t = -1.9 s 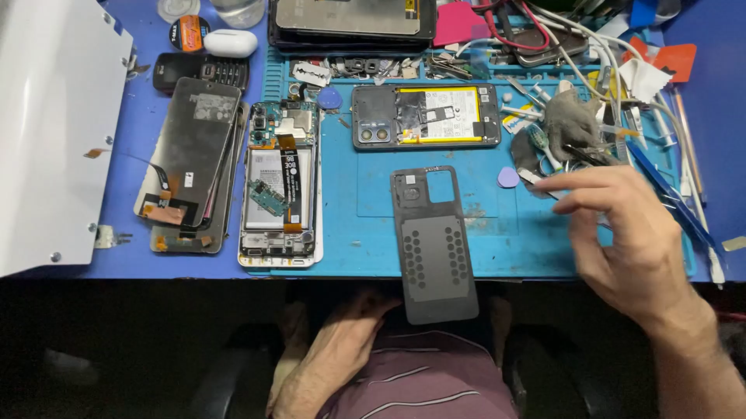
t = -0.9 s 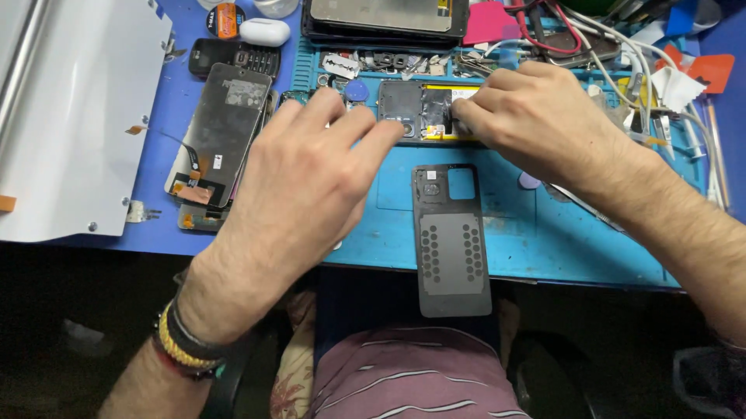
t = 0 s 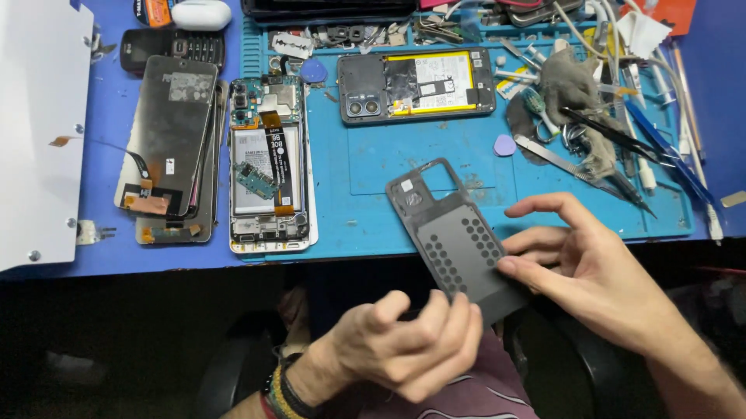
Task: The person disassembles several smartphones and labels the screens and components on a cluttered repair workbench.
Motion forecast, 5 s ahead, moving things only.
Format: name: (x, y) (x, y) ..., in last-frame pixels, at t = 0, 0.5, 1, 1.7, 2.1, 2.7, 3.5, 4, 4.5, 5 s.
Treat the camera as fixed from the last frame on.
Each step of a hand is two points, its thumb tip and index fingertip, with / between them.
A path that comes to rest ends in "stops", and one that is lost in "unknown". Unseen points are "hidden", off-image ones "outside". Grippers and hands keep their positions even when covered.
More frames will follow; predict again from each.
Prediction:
dark grey phone back cover: (456, 242) (625, 96) (588, 100) stops
opened black smartphone with yellow-edged battery: (416, 86) (416, 86) (426, 97) (440, 209) (440, 202) (440, 202) (436, 209) (438, 203) (454, 187) (454, 197)
black SIM card tray: (435, 88) (435, 88) (435, 88) (450, 202) (463, 193) (456, 204) (531, 184) (535, 214) (572, 204) (582, 196)
left hand: (451, 330)/(462, 311) (405, 153)/(411, 60) (403, 137)/(424, 30) (412, 255)/(402, 144) (383, 245)/(368, 149) (373, 259)/(345, 175) (386, 257)/(375, 166) (375, 247)/(376, 177) (381, 210)/(392, 158) (388, 236)/(387, 160)
right hand: (513, 267)/(511, 224) (676, 114)/(720, 66) (693, 147)/(710, 136) (664, 178)/(680, 171) (520, 208)/(525, 188) (466, 216)/(462, 194) (534, 183)/(534, 168) (539, 216)/(538, 207) (580, 192)/(570, 182) (591, 187)/(580, 181)

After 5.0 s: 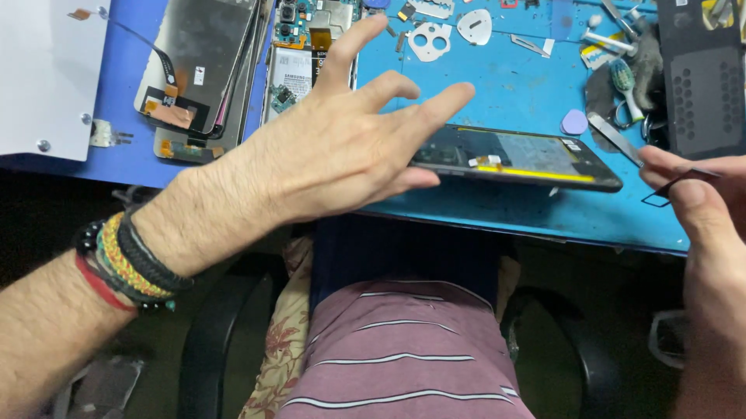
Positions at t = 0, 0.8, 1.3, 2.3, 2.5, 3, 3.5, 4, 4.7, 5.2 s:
opened black smartphone with yellow-edged battery: (513, 158) (488, 183) (510, 206) (544, 202) (544, 203) (546, 204) (549, 205) (548, 203) (516, 191) (527, 181)
black SIM card tray: (673, 186) (630, 195) (590, 182) (553, 181) (569, 176) (576, 170) (560, 178) (565, 175) hidden hidden
left hand: (428, 187)/(457, 92) (404, 214)/(434, 91) (436, 200)/(428, 173) (492, 206)/(498, 177) (502, 206)/(504, 174) (499, 205)/(501, 173) (502, 208)/(506, 172) (506, 206)/(508, 173) (491, 186)/(485, 155) (485, 152)/(446, 59)
right hand: (686, 179)/(671, 169) (638, 190)/(642, 188) (610, 183)/(625, 172) (544, 184)/(575, 163) (555, 188)/(618, 123) (625, 180)/(637, 163) (563, 183)/(586, 134) (554, 198)/(652, 77) (523, 210)/(531, 164) (505, 229)/(580, 129)

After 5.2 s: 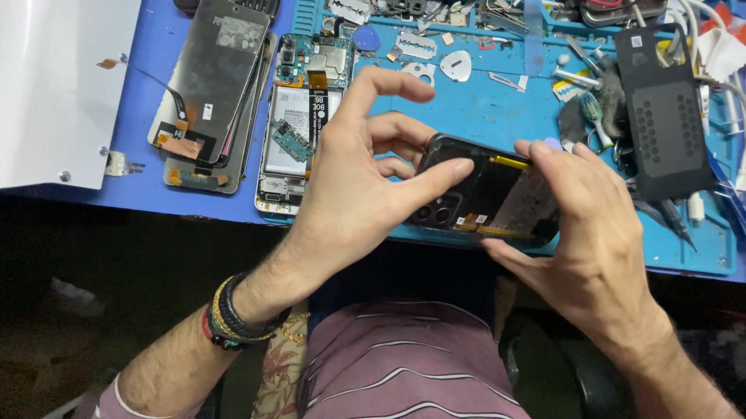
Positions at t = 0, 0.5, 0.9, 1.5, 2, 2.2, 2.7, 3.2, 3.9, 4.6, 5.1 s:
opened black smartphone with yellow-edged battery: (495, 193) (596, 173) (504, 225) (487, 197) (480, 197) (479, 196) (482, 185) stops
left hand: (462, 171)/(427, 96) (479, 204)/(485, 72) (448, 228)/(481, 149) (420, 236)/(432, 109) (416, 236)/(402, 100) (413, 235)/(390, 108) (385, 305)/(402, 281) (404, 295)/(412, 279) (426, 301)/(435, 284) (507, 333)/(537, 323) (491, 322)/(511, 320)
right hand: (491, 241)/(541, 150) (736, 166)/(578, 114) (666, 131)/(536, 187) (512, 251)/(522, 160) (507, 246)/(519, 157) (507, 244)/(519, 155) (627, 231)/(631, 194) (567, 183)/(568, 166) (661, 223)/(659, 208) outside outside

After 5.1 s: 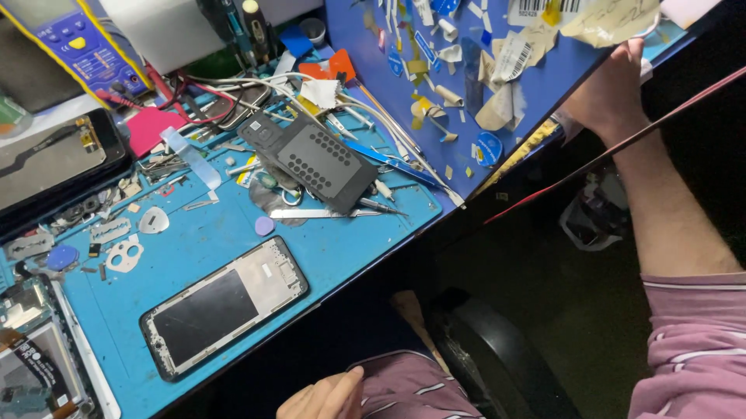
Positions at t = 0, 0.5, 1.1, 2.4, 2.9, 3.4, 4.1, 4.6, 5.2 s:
roll of masking tape: hidden (690, 153) (408, 298) (302, 355) (289, 360) (312, 346) (518, 160) (641, 49) hidden
small piece of masking tape: hidden hidden hidden outside (256, 416) outside outside (305, 411) hidden
left hand: (356, 378)/(356, 368) (396, 360)/(402, 336) (383, 363)/(347, 322) outside outside/(222, 406) outside outside/(230, 416) outside/(292, 398) outside/(237, 406)
right hand: (543, 73)/(562, 50) (675, 194)/(702, 192) (406, 350)/(428, 328) (303, 391)/(278, 380) (287, 399)/(261, 390) (307, 387)/(286, 383) unknown

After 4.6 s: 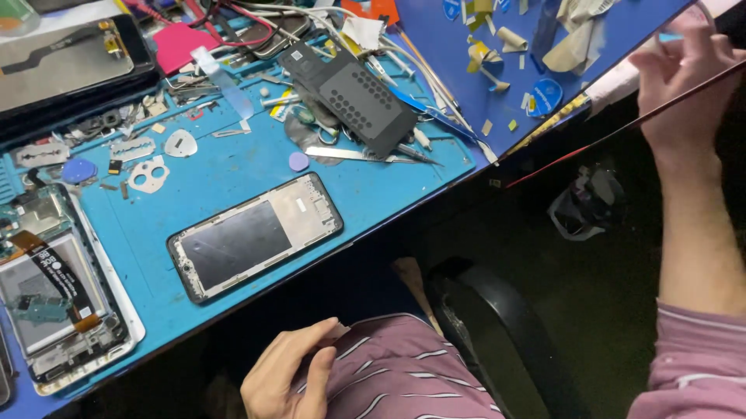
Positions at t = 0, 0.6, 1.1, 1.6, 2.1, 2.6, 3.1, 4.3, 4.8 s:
small piece of masking tape: (339, 331) hidden hidden (343, 277) (304, 233) (278, 244) (236, 249) (188, 256) (192, 256)
left hand: (331, 340)/(327, 318) (295, 337)/(285, 311) (227, 339)/(209, 318) (145, 328)/(121, 306) (162, 312)/(163, 299) (154, 307)/(164, 294) (152, 304)/(160, 286) (163, 297)/(159, 278) (173, 293)/(170, 283)
right hand: (639, 56)/(667, 31) (431, 286)/(425, 252) (290, 315)/(261, 287) (357, 261)/(335, 231) (308, 218)/(315, 212) (284, 219)/(274, 195) (242, 235)/(230, 205) (225, 234)/(210, 202) (225, 240)/(216, 215)

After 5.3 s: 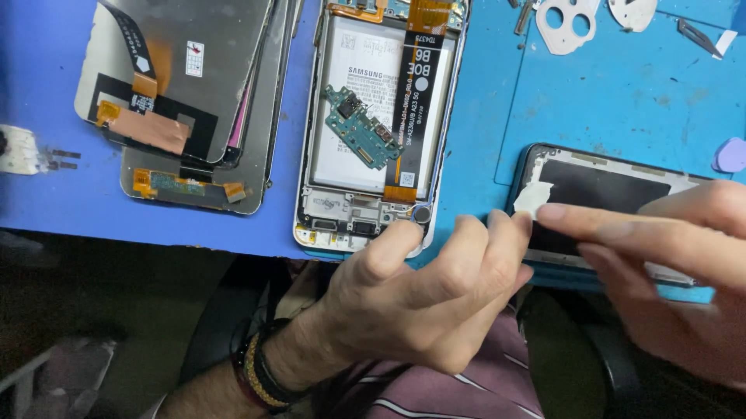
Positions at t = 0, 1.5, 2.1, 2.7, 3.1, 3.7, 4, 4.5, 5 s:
small piece of masking tape: (532, 199) (552, 219) stops
left hand: (499, 263)/(501, 222) (532, 336)/(545, 314) outside outside outside outside outside outside outside
right hand: (602, 240)/(577, 202) (684, 312)/(685, 286) unknown

